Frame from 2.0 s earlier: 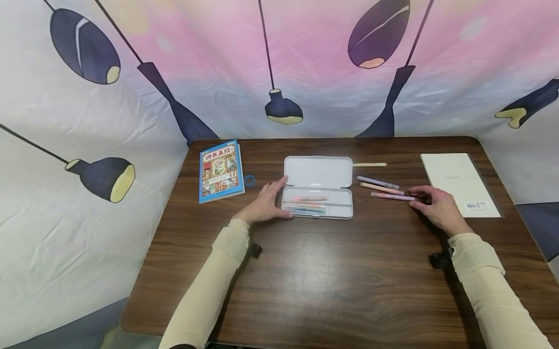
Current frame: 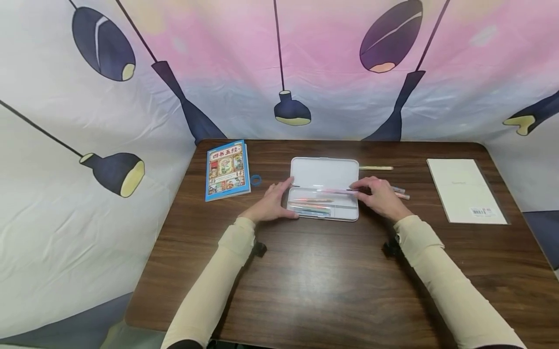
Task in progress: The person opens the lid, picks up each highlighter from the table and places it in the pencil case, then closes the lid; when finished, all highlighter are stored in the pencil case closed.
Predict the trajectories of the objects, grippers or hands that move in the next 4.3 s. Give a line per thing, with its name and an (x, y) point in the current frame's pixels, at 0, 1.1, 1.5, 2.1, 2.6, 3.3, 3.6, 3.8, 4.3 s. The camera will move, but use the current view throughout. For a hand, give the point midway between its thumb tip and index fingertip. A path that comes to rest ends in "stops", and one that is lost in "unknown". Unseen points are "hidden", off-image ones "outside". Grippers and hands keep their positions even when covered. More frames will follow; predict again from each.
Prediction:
pink highlighter: (339, 192) (314, 198) stops
right hand: (346, 191) (321, 194) (344, 190) (395, 192) (403, 194) (398, 196) (397, 196) (395, 196) (388, 195)

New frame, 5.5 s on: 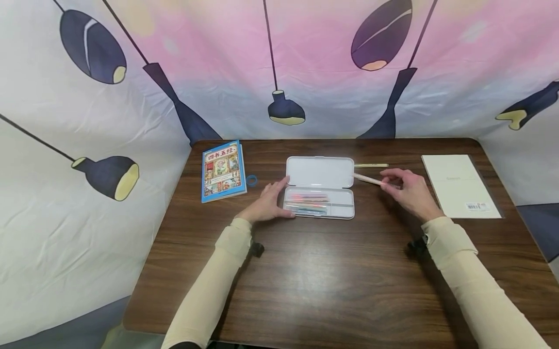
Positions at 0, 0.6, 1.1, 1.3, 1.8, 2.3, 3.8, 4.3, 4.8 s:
peach highlighter: (372, 180) (332, 179) (309, 191) stops
right hand: (377, 180) (336, 179) (309, 189) (309, 190) (315, 188) (368, 180) (388, 185) (389, 185) (397, 181)

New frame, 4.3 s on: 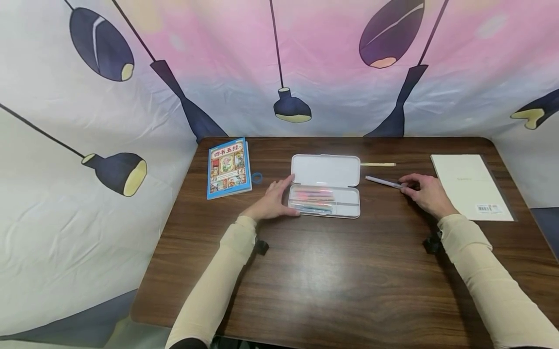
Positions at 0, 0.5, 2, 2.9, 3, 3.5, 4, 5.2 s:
purple highlighter: (386, 182) (392, 178) (321, 186) (313, 191) stops
right hand: (395, 185) (404, 181) (330, 188) (323, 190) (324, 190) (346, 182) (378, 166) (386, 167)

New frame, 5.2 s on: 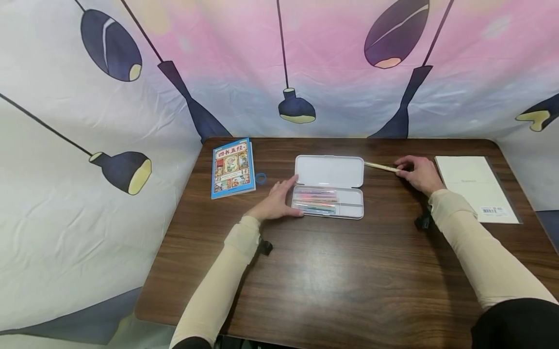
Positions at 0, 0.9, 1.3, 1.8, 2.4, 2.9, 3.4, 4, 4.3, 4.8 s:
yellow highlighter: (383, 168) (388, 165) (367, 166) (333, 184) (318, 194) stops
right hand: (390, 168) (398, 169) (373, 167) (341, 183) (323, 194) (325, 195) (357, 171) (358, 158) (360, 161) (359, 185)

